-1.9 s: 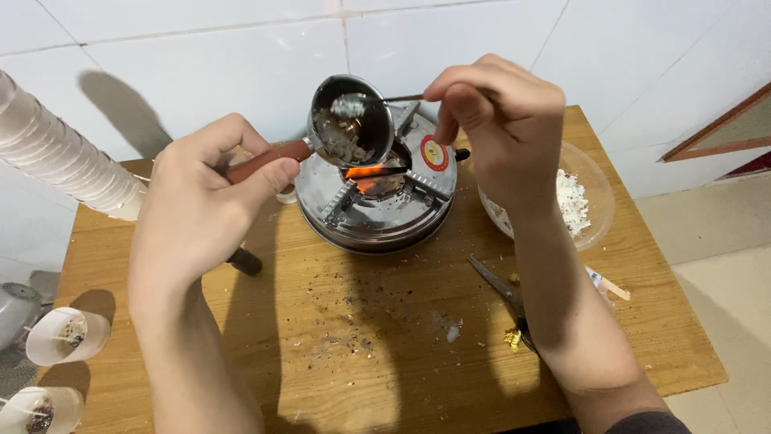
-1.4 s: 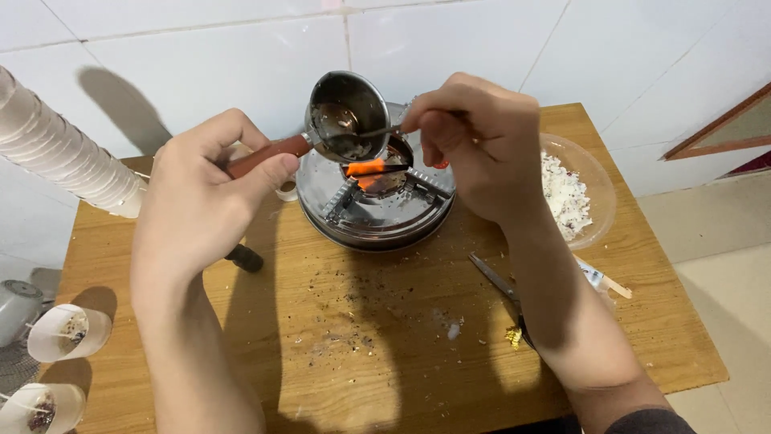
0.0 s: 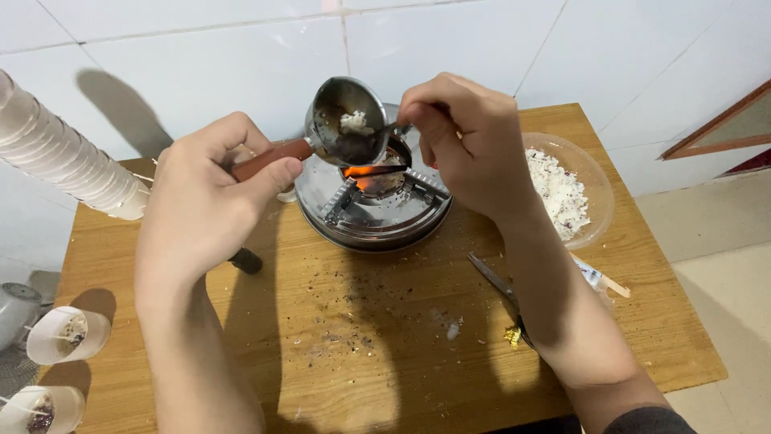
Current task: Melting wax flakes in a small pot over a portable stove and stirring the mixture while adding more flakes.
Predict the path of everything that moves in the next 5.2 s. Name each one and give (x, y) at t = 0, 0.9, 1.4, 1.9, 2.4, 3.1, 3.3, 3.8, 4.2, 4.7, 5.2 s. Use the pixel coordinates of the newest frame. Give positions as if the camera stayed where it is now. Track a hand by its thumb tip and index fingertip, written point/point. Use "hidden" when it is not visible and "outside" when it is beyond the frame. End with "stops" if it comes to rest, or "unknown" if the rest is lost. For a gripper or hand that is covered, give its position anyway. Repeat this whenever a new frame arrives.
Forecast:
small steel pot with wooden handle: (341, 124) (343, 122) (329, 112) (330, 123) (332, 126) (340, 126) (343, 127) (347, 128) (348, 127) (345, 126) (336, 120)
metal spoon: (390, 127) (397, 121) (393, 106) (366, 135) (397, 104) (390, 108) (400, 104) (399, 110) (404, 92) (399, 112) (394, 121)
right hand: (418, 100)/(408, 117) (427, 97)/(408, 114) (428, 89)/(417, 113) (399, 104)/(391, 138) (444, 77)/(434, 95) (434, 99)/(413, 114) (448, 85)/(423, 109) (451, 81)/(426, 111) (446, 74)/(423, 95) (435, 80)/(422, 108) (428, 85)/(419, 115)

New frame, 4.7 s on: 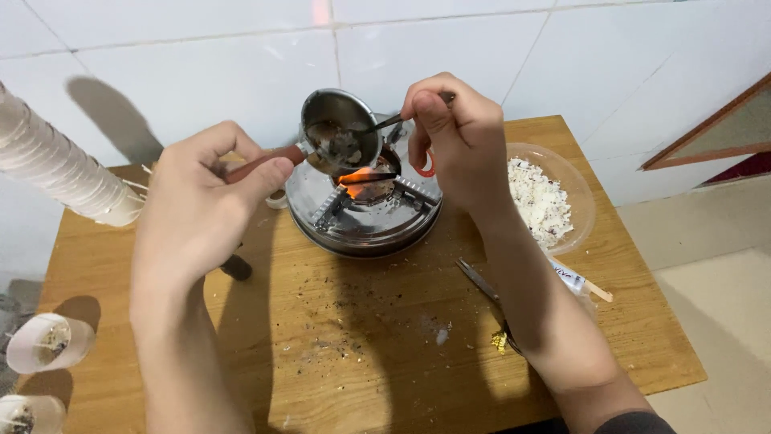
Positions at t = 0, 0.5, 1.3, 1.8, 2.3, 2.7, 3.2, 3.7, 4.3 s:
small steel pot with wooden handle: (336, 134) (328, 129) (341, 137) (341, 136) (305, 101) (306, 97) (306, 98) (315, 132) (322, 126)
metal spoon: (388, 122) (383, 130) (381, 109) (398, 103) (369, 83) (354, 124) (361, 127) (361, 124) (366, 112)
left hand: (289, 160)/(264, 191) (286, 157)/(262, 185) (294, 165)/(273, 187) (292, 163)/(274, 187) (265, 146)/(241, 173) (262, 144)/(245, 156) (267, 142)/(252, 161) (271, 153)/(265, 180) (270, 151)/(263, 169)
right hand: (422, 92)/(410, 118) (416, 97)/(407, 125) (410, 107)/(392, 125) (437, 81)/(417, 105) (421, 107)/(395, 107) (391, 127)/(368, 131) (388, 124)/(372, 125) (410, 103)/(392, 116) (398, 115)/(376, 124)

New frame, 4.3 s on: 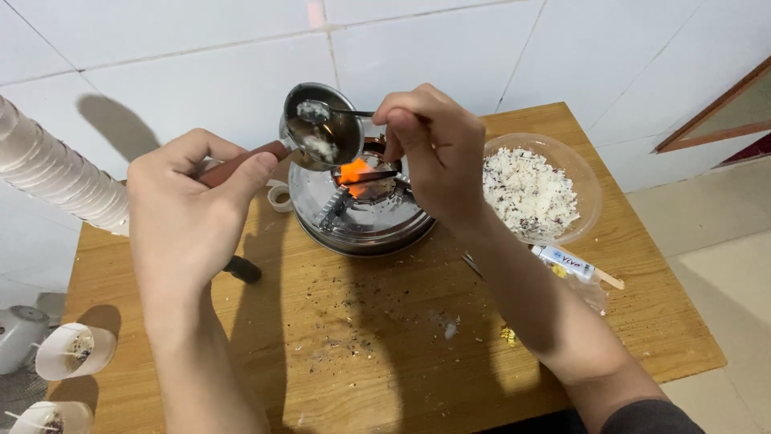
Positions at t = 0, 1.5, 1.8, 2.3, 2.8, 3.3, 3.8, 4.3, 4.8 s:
small steel pot with wooden handle: (317, 129) (311, 125) (300, 122) (316, 138) (326, 134) stops
metal spoon: (358, 113) (359, 111) (354, 142) (365, 127) (373, 125) (379, 121) (376, 130) (374, 123) (392, 105)
left hand: (268, 156)/(262, 175) (261, 156)/(254, 171) (256, 153)/(248, 168) (272, 162)/(265, 181) (271, 160)/(267, 176) (270, 157)/(264, 172) (271, 162)/(267, 178) (276, 160)/(268, 179) (267, 159)/(262, 173)
right hand: (388, 114)/(368, 124) (397, 119)/(374, 128) (370, 137)/(363, 146) (404, 94)/(393, 118) (413, 98)/(395, 121) (412, 100)/(396, 121) (405, 105)/(396, 138) (418, 88)/(411, 110) (445, 71)/(432, 96)

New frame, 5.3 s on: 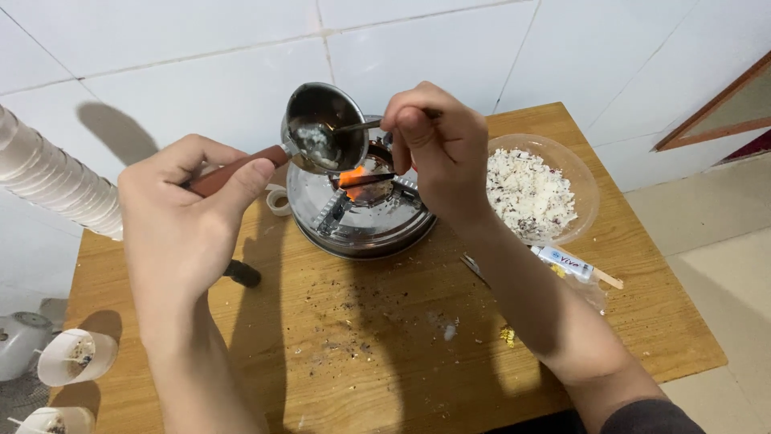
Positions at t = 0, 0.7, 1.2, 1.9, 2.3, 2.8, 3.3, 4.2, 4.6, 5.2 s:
metal spoon: (366, 125) (396, 106) (390, 119) (386, 129) (385, 131) (385, 105) (375, 118) stops
right hand: (410, 107)/(390, 124) (448, 78)/(426, 104) (450, 81)/(427, 113) (441, 88)/(423, 120) (429, 92)/(411, 125) (432, 98)/(409, 115) (406, 119)/(388, 139) (417, 93)/(414, 111) (418, 118)/(400, 137) (400, 112)/(390, 135)

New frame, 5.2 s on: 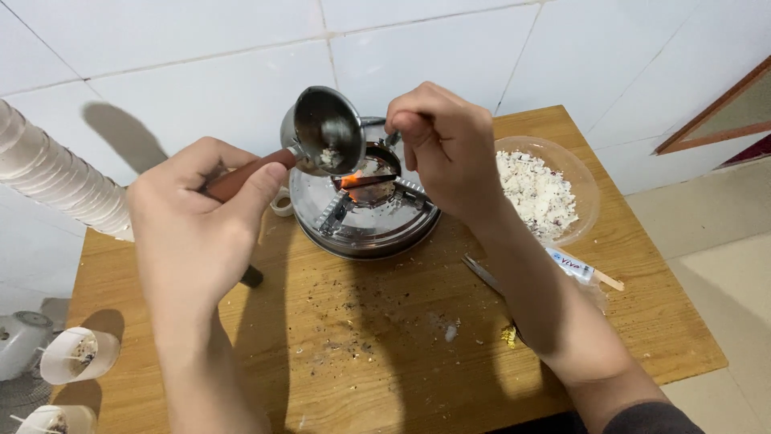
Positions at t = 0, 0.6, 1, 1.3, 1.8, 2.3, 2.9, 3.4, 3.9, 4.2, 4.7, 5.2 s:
small steel pot with wooden handle: (318, 134) (324, 132) (324, 131) (325, 127) (326, 126) (323, 121) (318, 123) (325, 122) (324, 118) (323, 119) (323, 119) (313, 122)
metal spoon: (375, 122) (378, 117) (367, 126) (376, 116) (387, 114) (380, 122) (377, 131) (399, 88) (387, 114) (382, 126) (385, 125) (370, 128)
left hand: (274, 168)/(269, 183) (268, 162)/(265, 177) (267, 163)/(263, 173) (272, 164)/(266, 178) (280, 155)/(273, 172) (279, 155)/(272, 166) (273, 155)/(265, 166) stops
right hand: (402, 112)/(392, 135) (424, 91)/(420, 107) (403, 121)/(386, 136) (406, 117)/(390, 137) (427, 92)/(407, 119) (418, 95)/(403, 126) (408, 105)/(401, 135) (456, 67)/(436, 92) (428, 105)/(409, 127) (418, 97)/(407, 123) (430, 86)/(416, 117) (409, 98)/(405, 127)

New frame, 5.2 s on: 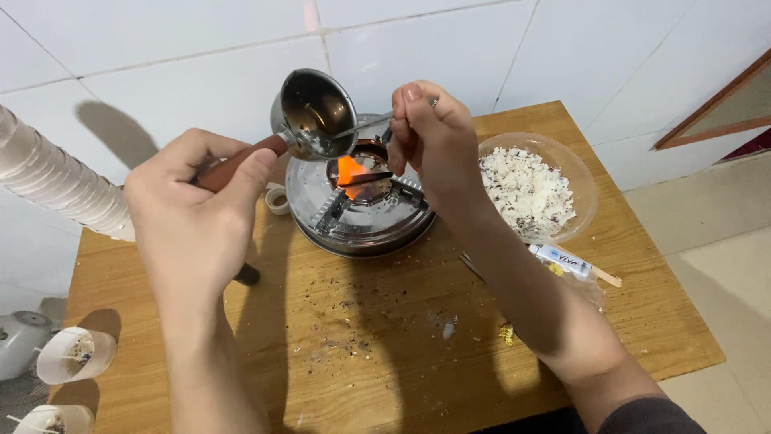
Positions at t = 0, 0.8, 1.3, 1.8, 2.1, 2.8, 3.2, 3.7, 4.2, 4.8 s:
small steel pot with wooden handle: (310, 118) (312, 119) (326, 121) (323, 121) (325, 123) (326, 123) (327, 126) (327, 122) (334, 131) (334, 132)
metal spoon: (367, 124) (373, 110) (369, 104) (387, 108) (372, 106) (368, 132) (364, 112) (358, 128) (382, 132) (365, 113)
left hand: (267, 150)/(261, 163) (260, 147)/(253, 157) (269, 148)/(264, 159) (269, 147)/(265, 158) (270, 147)/(266, 160) (276, 151)/(271, 163) (275, 152)/(271, 166) (270, 148)/(265, 158) (279, 154)/(274, 165) (281, 155)/(277, 165)
right hand: (407, 94)/(403, 123) (401, 101)/(393, 126) (402, 105)/(383, 119) (428, 90)/(409, 118) (403, 111)/(382, 126) (386, 118)/(373, 135) (394, 103)/(375, 123) (401, 104)/(375, 126) (408, 100)/(392, 126) (399, 102)/(380, 123)

